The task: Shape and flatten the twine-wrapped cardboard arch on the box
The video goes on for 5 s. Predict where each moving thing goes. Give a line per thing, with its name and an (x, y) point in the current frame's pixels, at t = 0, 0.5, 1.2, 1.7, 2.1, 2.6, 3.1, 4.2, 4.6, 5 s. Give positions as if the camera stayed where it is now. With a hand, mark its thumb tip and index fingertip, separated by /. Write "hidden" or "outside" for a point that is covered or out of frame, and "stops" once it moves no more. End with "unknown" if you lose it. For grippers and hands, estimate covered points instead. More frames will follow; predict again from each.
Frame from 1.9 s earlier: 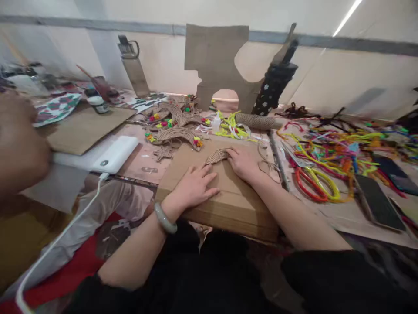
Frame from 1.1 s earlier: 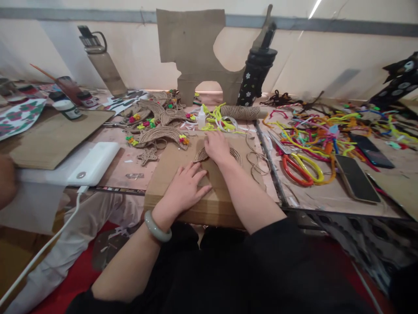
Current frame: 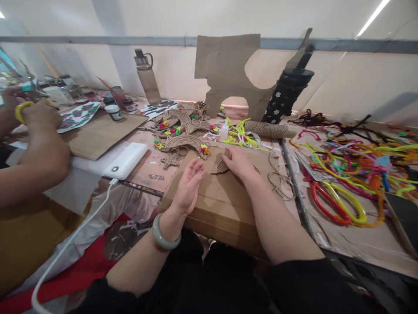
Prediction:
twine-wrapped cardboard arch: (229, 161) (231, 165) (218, 164) (218, 160) (217, 160) (214, 156) (212, 158) (199, 155) (194, 151) (191, 149)
left hand: (202, 172)/(198, 159) (202, 172)/(200, 160) (207, 169)/(204, 164) (206, 169)/(197, 163) (204, 169)/(197, 165) (204, 167)/(202, 165) (201, 165)/(202, 170) (213, 173)/(211, 182) (211, 171)/(211, 180) (209, 169)/(211, 182)
right hand: (223, 156)/(225, 149) (231, 171)/(223, 161) (212, 170)/(205, 151) (222, 155)/(214, 154) (222, 155)/(215, 154) (223, 152)/(218, 151) (219, 156)/(213, 155) (213, 160)/(214, 164) (213, 162)/(215, 166) (210, 162)/(216, 169)

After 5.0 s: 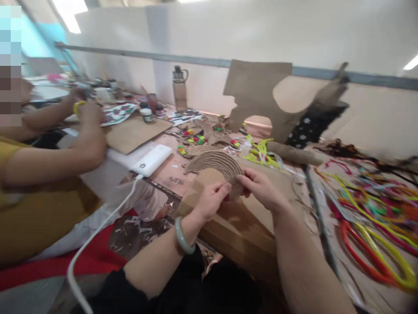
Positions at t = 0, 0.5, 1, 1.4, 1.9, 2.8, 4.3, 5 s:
twine-wrapped cardboard arch: (219, 161) (220, 155) (227, 151) (256, 172) (251, 183) (254, 188) stops
left hand: (232, 183)/(230, 196) (230, 183)/(232, 194) (238, 190)/(235, 191) (240, 198)/(239, 199) (231, 225)/(234, 214) (236, 243)/(234, 217) (234, 229)/(233, 209) (237, 222)/(237, 202)
right hand: (234, 177)/(238, 184) (233, 177)/(237, 181) (241, 169)/(242, 174) (274, 177)/(267, 175) (258, 194)/(258, 183) (249, 252)/(249, 226) (251, 205)/(248, 188) (237, 174)/(239, 176)

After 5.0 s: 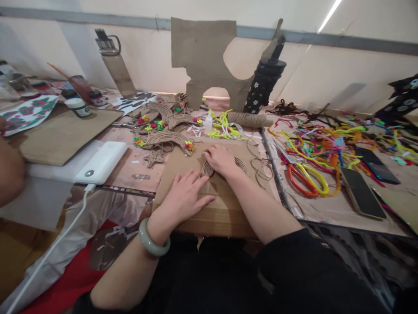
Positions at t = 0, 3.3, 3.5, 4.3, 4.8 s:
left hand: (211, 196)/(208, 178) (162, 163)/(165, 158) (160, 160)/(167, 156) (169, 164)/(167, 156) (161, 160)/(169, 160)

